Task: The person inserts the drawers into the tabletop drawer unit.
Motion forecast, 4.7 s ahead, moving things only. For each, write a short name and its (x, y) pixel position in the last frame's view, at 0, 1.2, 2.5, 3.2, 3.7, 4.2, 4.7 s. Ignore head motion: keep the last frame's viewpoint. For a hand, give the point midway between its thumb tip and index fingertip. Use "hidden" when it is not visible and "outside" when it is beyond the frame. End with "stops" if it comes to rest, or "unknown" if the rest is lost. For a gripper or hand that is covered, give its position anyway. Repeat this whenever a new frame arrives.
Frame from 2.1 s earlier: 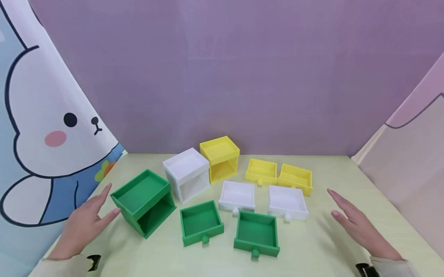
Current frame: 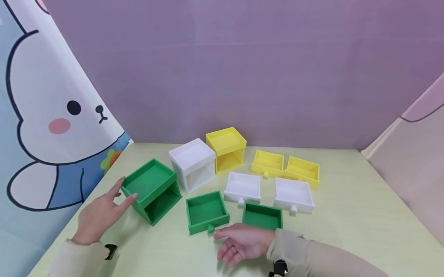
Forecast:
green drawer with knob: (207, 212) (208, 211) (182, 210) (177, 211) (174, 210) stops
right hand: (211, 238) (207, 229) (190, 219) (184, 218) (182, 217) (179, 219) (178, 220)

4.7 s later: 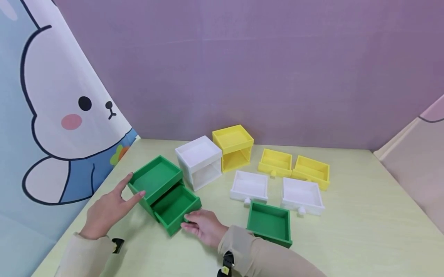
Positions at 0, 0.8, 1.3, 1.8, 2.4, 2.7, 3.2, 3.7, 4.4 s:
green drawer with knob: (176, 209) (175, 206) (174, 206) (171, 203) stops
right hand: (183, 218) (184, 215) (181, 213) (177, 208) (174, 206) (173, 204) (175, 207) (202, 233) (263, 250)

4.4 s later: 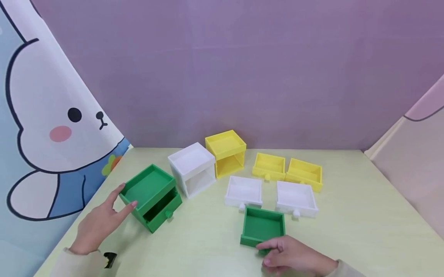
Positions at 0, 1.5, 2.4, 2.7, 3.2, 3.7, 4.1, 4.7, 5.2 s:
green drawer with knob: (264, 228) (272, 226) (254, 222) (246, 208) (216, 205) (193, 206) (178, 211) (170, 214) (167, 214)
right hand: (259, 255) (283, 241) (272, 229) (261, 224) (231, 219) (206, 218) (190, 220) (180, 224) (177, 224)

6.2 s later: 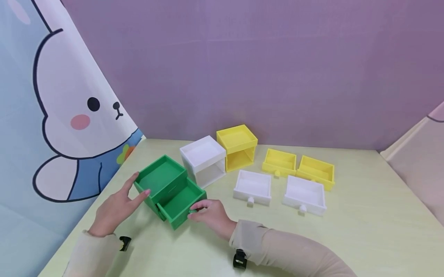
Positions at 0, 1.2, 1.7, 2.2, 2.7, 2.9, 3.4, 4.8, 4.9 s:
green drawer with knob: (181, 202) (174, 211) (179, 206) (180, 205) (177, 200) (176, 199) (175, 199) (174, 194) (174, 194)
right hand: (188, 215) (189, 216) (192, 213) (189, 213) (184, 208) (185, 207) (186, 205) (172, 196) (173, 196)

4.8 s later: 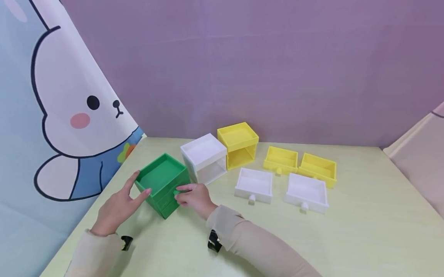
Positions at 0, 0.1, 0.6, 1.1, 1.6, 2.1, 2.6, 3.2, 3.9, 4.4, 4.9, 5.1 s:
green drawer with knob: (172, 194) (173, 194) (185, 185) (185, 185) (185, 185) (185, 185) (185, 185) hidden hidden hidden hidden hidden
white drawer with knob: (254, 185) (254, 185) (254, 185) (254, 185) (254, 185) (254, 185) (256, 186) (253, 182) (227, 181) (222, 183) stops
left hand: (143, 181) (143, 181) (153, 169) (183, 146) (186, 154) (188, 155) (188, 155) (190, 158) stops
right hand: (173, 194) (173, 194) (205, 200) (242, 195) (246, 197) (249, 201) (255, 200) (255, 194) (235, 191) (230, 192) (227, 193) (226, 194)

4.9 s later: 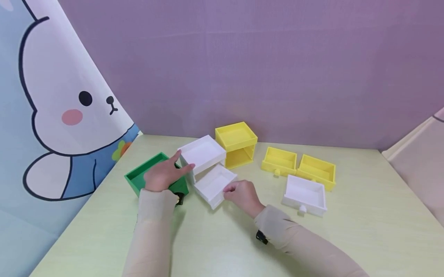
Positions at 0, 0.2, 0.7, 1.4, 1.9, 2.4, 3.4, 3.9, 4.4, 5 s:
white drawer with knob: (215, 185) (216, 187) (217, 184) (216, 184) (215, 183) (214, 184) (211, 181) stops
right hand: (223, 195) (223, 195) (222, 193) (225, 195) (223, 195) (218, 194) (214, 188) (212, 186) (211, 185) (219, 189)

